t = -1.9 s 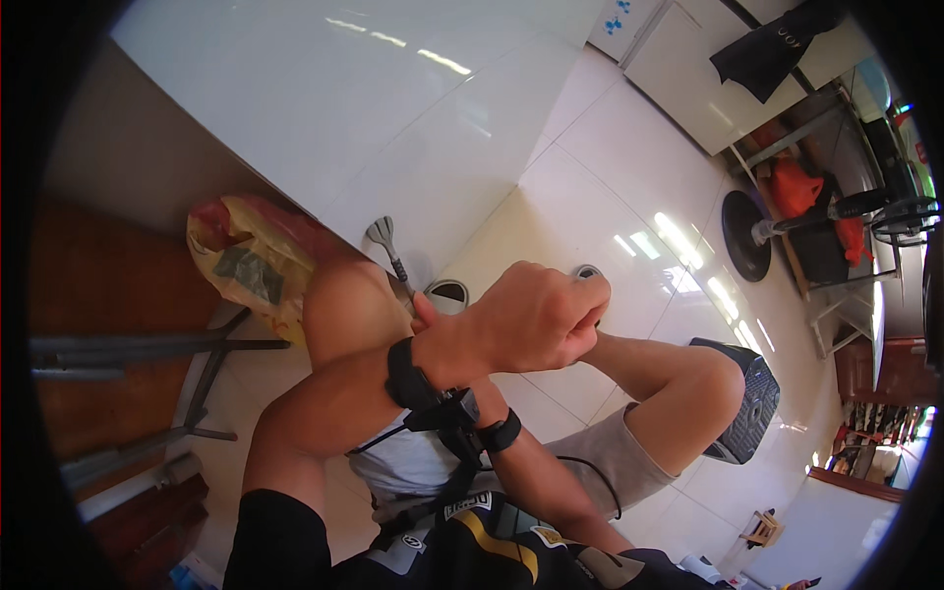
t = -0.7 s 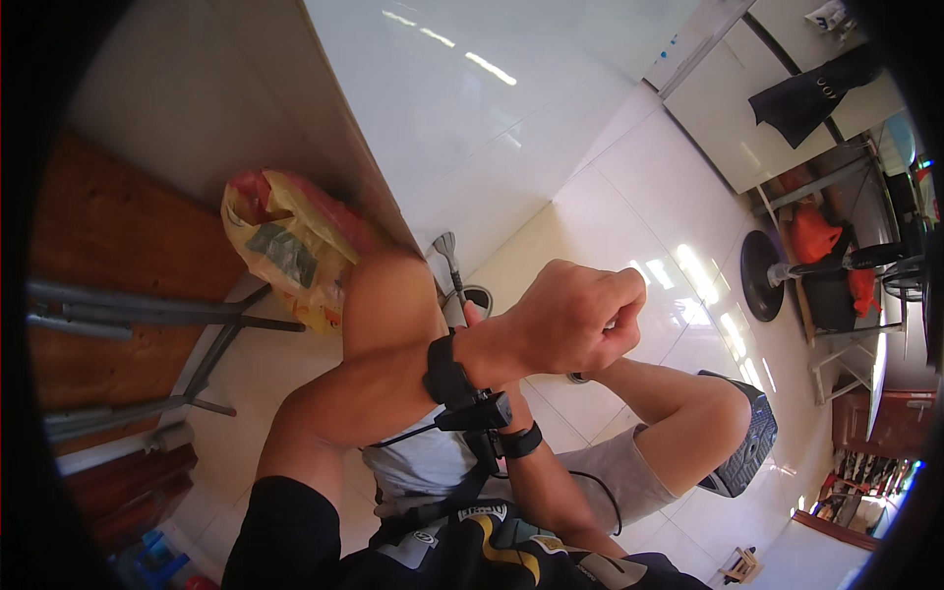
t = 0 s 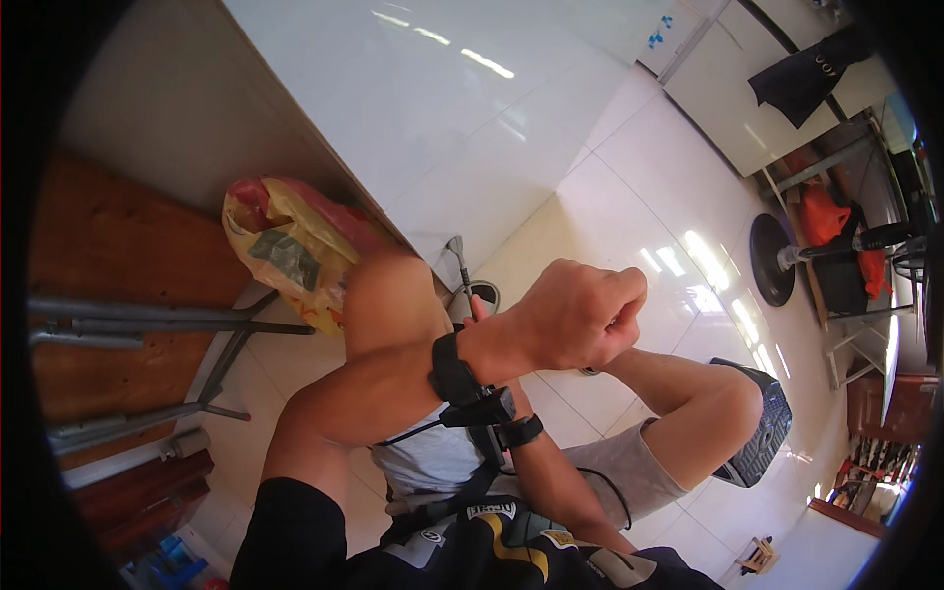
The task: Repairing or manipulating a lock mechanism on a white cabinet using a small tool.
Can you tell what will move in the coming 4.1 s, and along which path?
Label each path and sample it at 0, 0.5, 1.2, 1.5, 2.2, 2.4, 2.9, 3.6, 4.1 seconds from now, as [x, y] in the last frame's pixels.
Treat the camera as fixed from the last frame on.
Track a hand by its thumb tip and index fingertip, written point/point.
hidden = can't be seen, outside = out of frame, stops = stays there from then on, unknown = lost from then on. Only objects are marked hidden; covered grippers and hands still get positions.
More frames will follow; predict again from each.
small gray long-handled brush: [465, 276] [467, 285] [465, 266] [463, 225] [498, 237] [481, 180] [499, 173] [470, 258] [479, 235]
crumpled white tissue: hidden hidden [600, 334] [616, 332] [616, 324] [619, 325] [558, 227] hidden hidden
left hand: [626, 311]/[621, 310] [625, 322]/[622, 321] [615, 331]/[613, 326] [616, 345]/[615, 338] [613, 340]/[606, 340] [619, 342]/[607, 344] [569, 237]/[546, 254] [473, 208]/[474, 209] [531, 79]/[529, 74]
right hand: [464, 336]/[470, 302] [471, 332]/[476, 301] [487, 305]/[477, 276] [472, 288]/[492, 251] [479, 261]/[504, 227] [489, 237]/[512, 203] [511, 228]/[509, 207] [472, 288]/[472, 274] [485, 267]/[478, 254]

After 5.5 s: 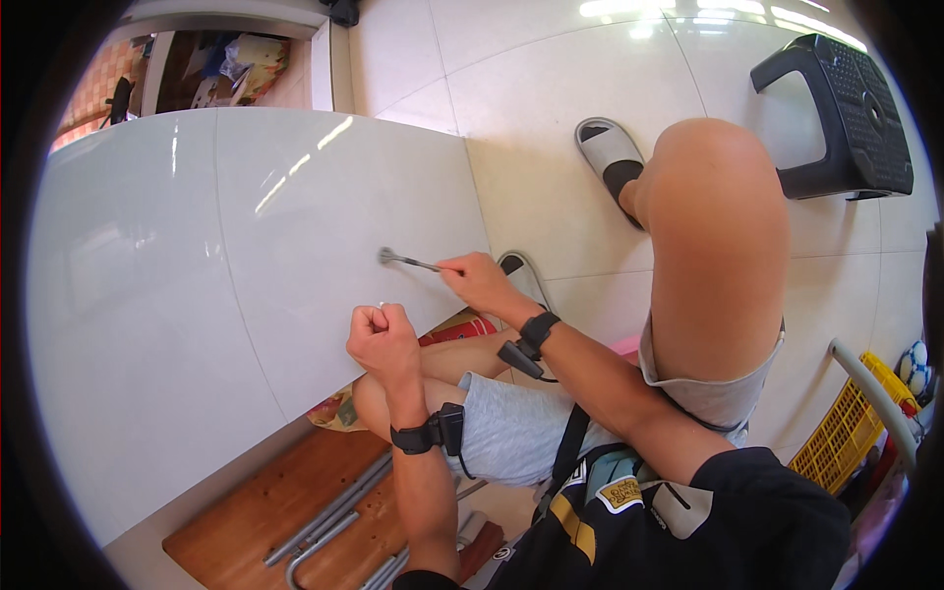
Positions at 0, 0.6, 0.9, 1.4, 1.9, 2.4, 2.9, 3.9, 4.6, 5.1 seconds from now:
small gray long-handled brush: [413, 263] [411, 263] [396, 253] [402, 256] [405, 246] [376, 252] [291, 269] [413, 235] [410, 233] [344, 244]
crumpled white tissue: [382, 307] [373, 312] [366, 315] stops
right hand: [446, 274]/[438, 271] [439, 279]/[433, 278] [430, 271]/[419, 266] [439, 268]/[431, 263] [440, 249]/[439, 245] [415, 252]/[412, 249] [337, 262]/[332, 258] [445, 240]/[443, 240] [441, 243]/[438, 240] [383, 250]/[379, 243]

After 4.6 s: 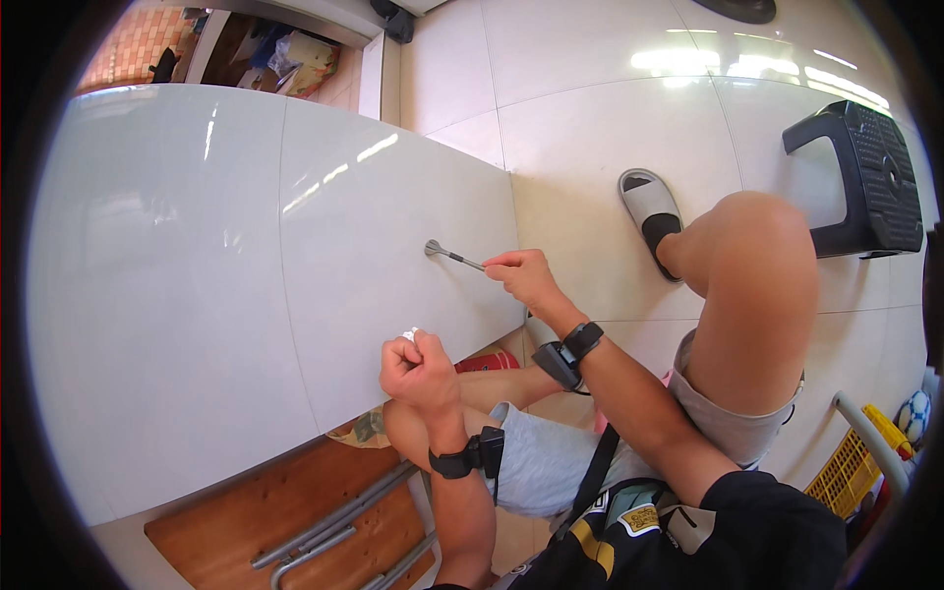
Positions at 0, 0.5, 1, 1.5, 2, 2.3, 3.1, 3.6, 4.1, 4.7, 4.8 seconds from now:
small gray long-handled brush: [459, 258] [400, 259] [462, 250] [355, 247] [378, 235] [465, 240] [507, 245] [502, 246] [446, 280] [416, 252] [425, 256]
crumpled white tissue: [410, 335] [411, 337] [413, 334] [416, 337] [424, 330] [424, 323] hidden hidden [452, 326] stops
left hand: [417, 331]/[417, 363] [416, 334]/[416, 366] [420, 331]/[420, 363] [421, 333]/[421, 364] [431, 327]/[429, 358] [430, 320]/[429, 352] [433, 244]/[433, 249] [444, 300]/[439, 306] [456, 328]/[444, 347] stops
right hand: [489, 272]/[485, 269] [439, 272]/[434, 264] [489, 261]/[486, 255] [394, 250]/[388, 242] [413, 244]/[408, 239] [489, 256]/[483, 252] [522, 266]/[515, 260] [516, 267]/[509, 262] [481, 289]/[473, 285] [454, 266]/[450, 262] [456, 268]/[451, 264]

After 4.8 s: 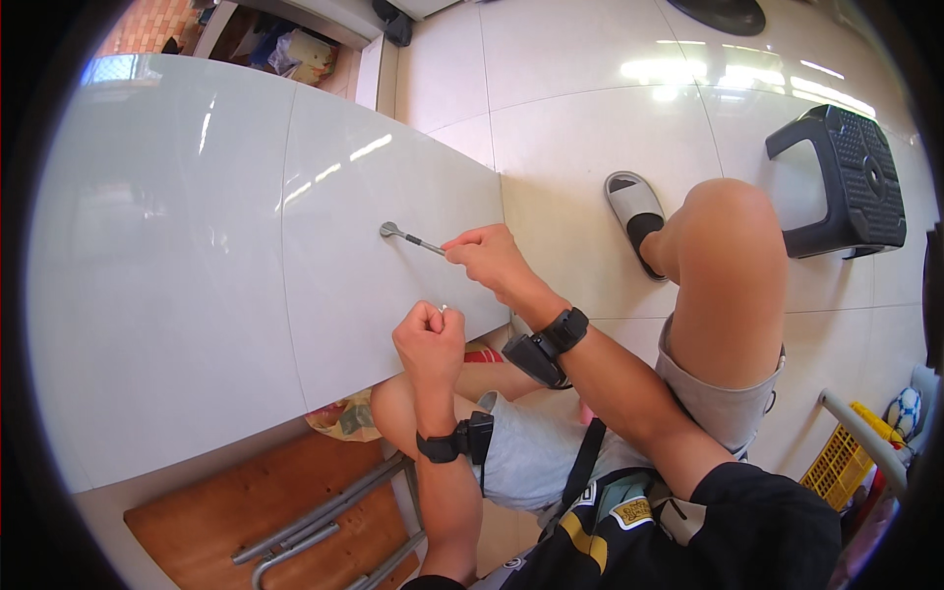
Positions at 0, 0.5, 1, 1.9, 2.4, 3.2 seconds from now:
small gray long-handled brush: [416, 240] [396, 236] [399, 244] [461, 263] [458, 289] [433, 293]
crumpled white tissue: [444, 308] [443, 308] [444, 307] [446, 305] [444, 301] [345, 350]
left hand: [445, 311]/[433, 334] [443, 310]/[432, 334] [444, 308]/[432, 331] [447, 307]/[435, 329] [449, 305]/[439, 328] [354, 337]/[370, 368]
right hand: [446, 253]/[441, 250] [437, 251]/[433, 250] [437, 254]/[433, 253] [488, 277]/[483, 276] [484, 297]/[478, 297] [459, 303]/[454, 302]

